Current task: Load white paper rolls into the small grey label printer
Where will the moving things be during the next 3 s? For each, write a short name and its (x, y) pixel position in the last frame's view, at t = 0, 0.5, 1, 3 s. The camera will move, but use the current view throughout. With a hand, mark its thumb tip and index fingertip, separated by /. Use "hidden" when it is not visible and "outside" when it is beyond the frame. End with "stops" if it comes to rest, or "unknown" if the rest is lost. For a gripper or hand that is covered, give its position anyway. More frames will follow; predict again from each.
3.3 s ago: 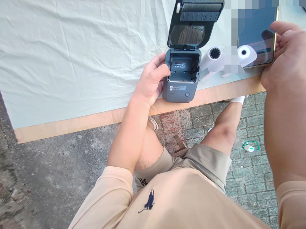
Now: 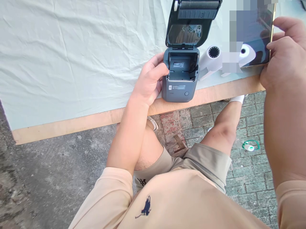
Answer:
right hand: (267, 54)/(270, 26) (260, 52)/(266, 26) unknown

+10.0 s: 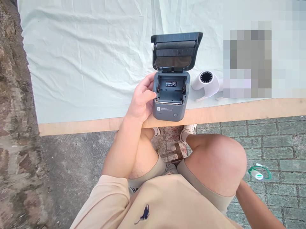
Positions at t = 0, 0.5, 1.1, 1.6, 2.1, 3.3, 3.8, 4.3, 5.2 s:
white paper roll with wide black core: (204, 82) (204, 82) (204, 82) (203, 81) (228, 53) (169, 96) (170, 97) (171, 109) (171, 109)
left hand: (159, 92)/(162, 77) (158, 93)/(161, 76) (158, 91)/(162, 76) (158, 92)/(163, 76) (158, 89)/(163, 76) (157, 90)/(163, 78) (168, 111)/(154, 61) (167, 113)/(145, 64) (155, 87)/(160, 73)

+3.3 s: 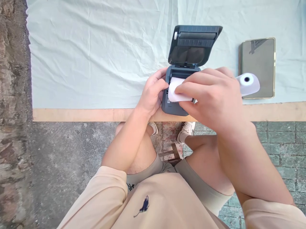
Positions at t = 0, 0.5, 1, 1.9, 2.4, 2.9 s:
small grey label printer: (181, 89) (181, 89) (182, 90) (182, 90) (182, 89) (184, 83)
white paper roll with wide black core: (180, 90) (181, 91) (179, 104) stops
left hand: (170, 82)/(176, 71) (178, 104)/(169, 54) (177, 106)/(160, 55) (167, 80)/(172, 67) (168, 82)/(170, 64) (169, 80)/(169, 63)
right hand: (186, 88)/(183, 96) (181, 108)/(184, 109) (208, 53)/(207, 35) (188, 86)/(189, 69) (188, 99)/(189, 63) (199, 68)/(213, 69)

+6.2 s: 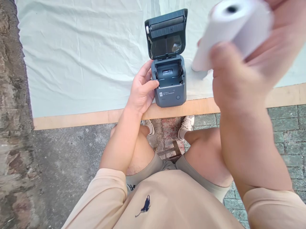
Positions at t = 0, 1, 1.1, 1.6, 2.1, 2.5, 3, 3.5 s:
white paper roll with narrow core: (227, 33) (168, 72) (168, 72) (165, 71) (168, 82) (171, 81) (172, 94) (172, 94)
left hand: (159, 81)/(155, 60) (152, 75)/(157, 60) (151, 74)/(157, 60) (148, 72)/(156, 60) (152, 74)/(159, 60) (166, 97)/(155, 53) (167, 103)/(144, 48) (163, 84)/(156, 58)
right hand: (197, 50)/(198, 17) (176, 73)/(164, 67) (174, 73)/(164, 68) (172, 68)/(165, 67) (172, 85)/(165, 83) (188, 56)/(185, 44) (179, 62)/(173, 53) (173, 81)/(168, 72)

